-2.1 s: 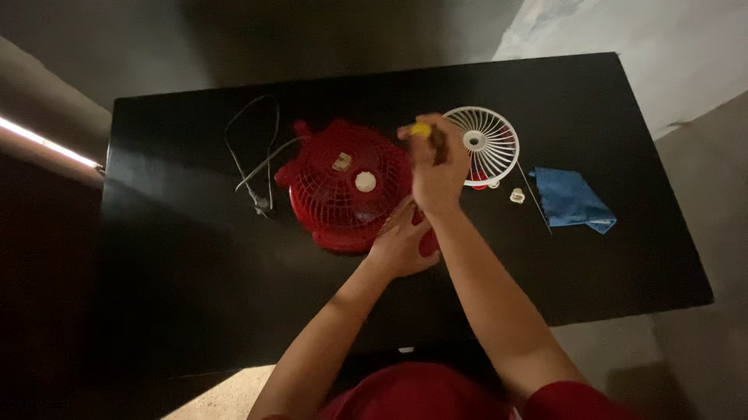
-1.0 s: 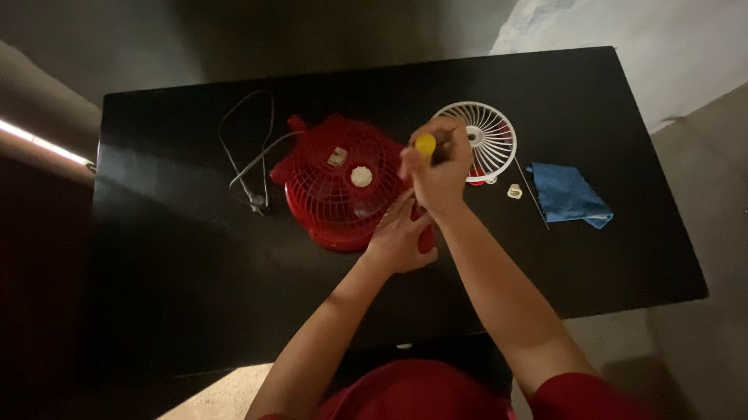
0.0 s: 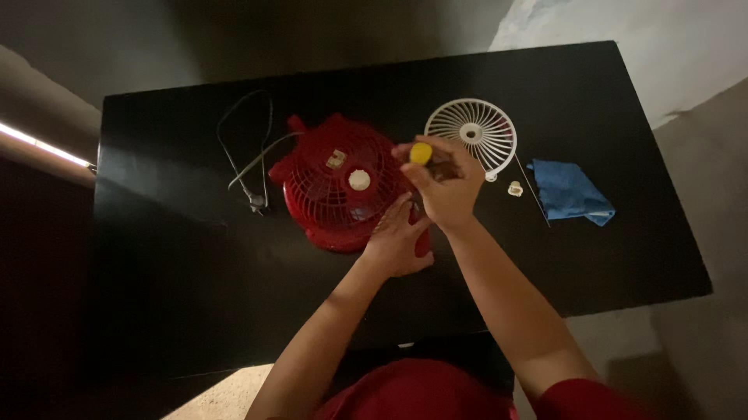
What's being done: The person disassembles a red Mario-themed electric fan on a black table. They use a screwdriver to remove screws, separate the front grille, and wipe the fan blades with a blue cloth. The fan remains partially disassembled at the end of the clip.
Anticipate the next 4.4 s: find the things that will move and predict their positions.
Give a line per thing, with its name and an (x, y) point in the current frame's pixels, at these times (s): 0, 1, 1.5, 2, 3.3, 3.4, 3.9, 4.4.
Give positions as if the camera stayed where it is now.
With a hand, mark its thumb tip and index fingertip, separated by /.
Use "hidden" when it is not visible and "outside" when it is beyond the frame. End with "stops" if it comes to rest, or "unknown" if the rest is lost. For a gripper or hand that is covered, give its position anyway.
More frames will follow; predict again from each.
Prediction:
red fan rear housing with blades: (347, 184) (339, 185) (339, 189) (334, 192) (346, 181) (346, 184) (338, 181) (332, 185)
yellow and black screwdriver: (421, 159) (409, 156) (413, 160) (405, 166) (436, 184) stops
left hand: (429, 258)/(434, 213) (404, 276)/(413, 237) (412, 283)/(409, 239) (421, 257)/(411, 238) (359, 198)/(322, 157) (360, 196)/(323, 159) (339, 187)/(302, 159) (386, 233)/(350, 186)
right hand: (409, 164)/(421, 140) (398, 163)/(394, 141) (412, 160)/(414, 150) (405, 171)/(404, 152) (404, 184)/(406, 176) (407, 185)/(407, 179) (409, 199)/(401, 193) (403, 195)/(394, 195)

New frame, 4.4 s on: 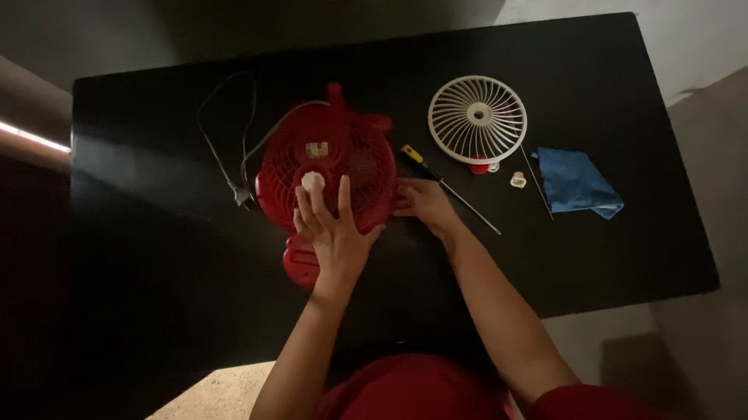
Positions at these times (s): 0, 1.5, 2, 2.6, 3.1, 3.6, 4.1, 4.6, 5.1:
red fan rear housing with blades: (326, 175) (323, 168) (334, 170) (341, 176) (339, 177) (334, 180) (331, 176) (331, 146) (362, 95)
Mario-themed front fan frame: hidden hidden hidden hidden hidden hidden hidden (347, 237) (354, 208)
left hand: (383, 225)/(344, 178) (351, 179)/(318, 159) (350, 176)/(319, 154) (366, 202)/(344, 178) (371, 202)/(346, 171) (242, 201)/(256, 197) (251, 215)/(273, 225) (219, 204)/(270, 190) (317, 210)/(314, 201)
right hand: (401, 184)/(391, 184) (393, 169)/(370, 165) (407, 174)/(381, 177) (411, 193)/(429, 165) (356, 222)/(385, 147) (362, 228)/(382, 151) (359, 220)/(378, 152) (366, 200)/(391, 126) (380, 146)/(422, 81)

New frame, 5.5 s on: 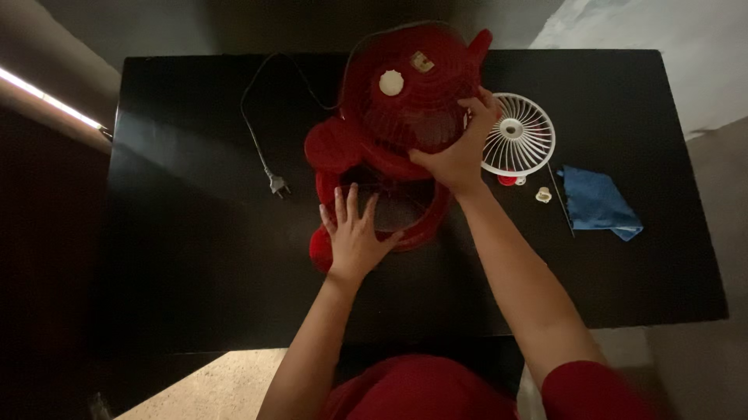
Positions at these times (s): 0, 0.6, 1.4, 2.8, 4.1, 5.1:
Mario-themed front fan frame: (382, 203) (362, 216) (361, 215) (355, 207) (346, 218) (355, 232)
yellow and black screwdriver: (493, 197) (493, 197) (470, 294) (499, 218) (481, 198) (481, 198)
left hand: (401, 236)/(373, 192) (359, 270)/(345, 222) (453, 317)/(446, 302) (415, 267)/(398, 203) (378, 285)/(382, 225) (376, 317)/(394, 253)
right hand: (413, 146)/(464, 99) (403, 153)/(448, 113) (402, 156)/(446, 116) (466, 227)/(480, 197) (449, 144)/(439, 145) (428, 158)/(430, 147)

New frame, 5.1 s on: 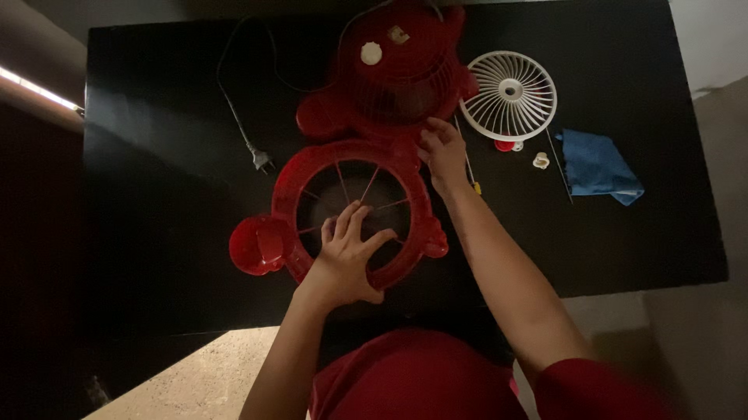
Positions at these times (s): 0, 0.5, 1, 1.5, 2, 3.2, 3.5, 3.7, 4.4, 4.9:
Mario-themed front fan frame: (352, 213) (338, 179) (348, 180) (392, 157) (446, 128) (411, 173) (376, 182) (377, 214) (284, 217) (257, 223)
left hand: (377, 300)/(393, 235) (377, 261)/(387, 199) (389, 256)/(397, 194) (420, 229)/(417, 169) (348, 158)/(349, 136) (360, 198)/(332, 181) (324, 179)/(302, 149) (332, 178)/(322, 144) (229, 201)/(203, 183) (204, 211)/(196, 195)
right hand: (426, 132)/(428, 119) (428, 135)/(427, 124) (421, 177)/(417, 165) (467, 167)/(463, 162) (529, 134)/(533, 121) (481, 182)/(489, 156) (478, 163)/(467, 150) (437, 174)/(431, 143) (328, 180)/(338, 151) (295, 187)/(300, 158)

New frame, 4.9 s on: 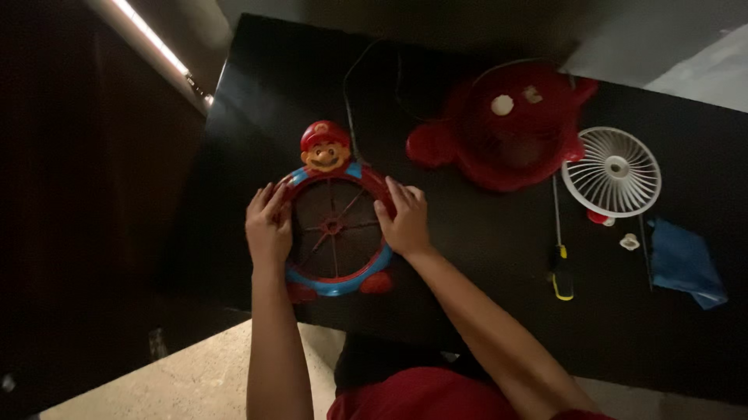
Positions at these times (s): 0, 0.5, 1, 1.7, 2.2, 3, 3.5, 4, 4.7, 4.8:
red fan rear housing with blades: (512, 126) (512, 126) (511, 136) (514, 143) (536, 160) (516, 197) (510, 193) (501, 172) (533, 178) (522, 177)
left hand: (286, 201)/(283, 183) (427, 210)/(418, 178) (435, 188)/(421, 123) (444, 202)/(427, 145) (485, 241)/(449, 192) (440, 92)/(438, 92) (441, 141)/(442, 153) (449, 147)/(454, 149) (528, 197)/(518, 177) (530, 204)/(516, 187)
right hand: (375, 201)/(387, 176) (463, 214)/(491, 186) (538, 185)/(547, 181) (552, 188)/(555, 174) (605, 184)/(592, 162) (592, 195)/(574, 176) (594, 191)/(574, 170) (570, 181)/(552, 161) (587, 188)/(535, 166) (594, 191)/(537, 175)

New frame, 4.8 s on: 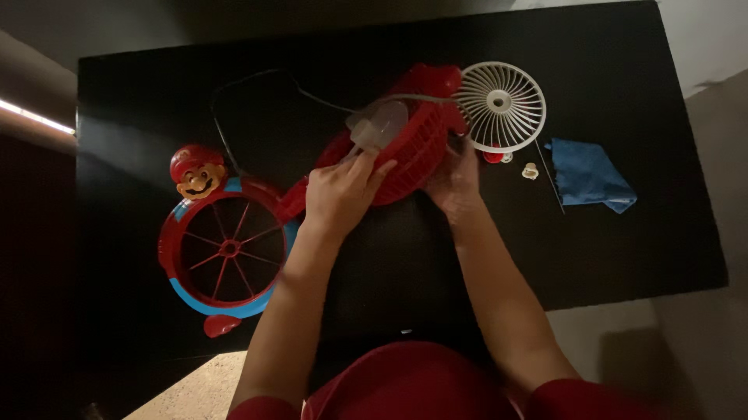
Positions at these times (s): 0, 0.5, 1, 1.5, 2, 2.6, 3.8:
red fan rear housing with blades: (388, 140) (388, 135) (381, 128) (383, 129) (382, 128) (377, 123) (377, 123)
left hand: (394, 166)/(374, 154) (399, 195)/(400, 178) (373, 197)/(366, 169) (380, 214)/(321, 178) (371, 204)/(355, 186) (355, 213)/(349, 191) (372, 213)/(370, 194)
right hand: (473, 128)/(426, 128) (470, 133)/(450, 128) (438, 154)/(454, 128) (447, 156)/(444, 132) (456, 148)/(447, 143) (429, 200)/(433, 203) (390, 210)/(389, 198)

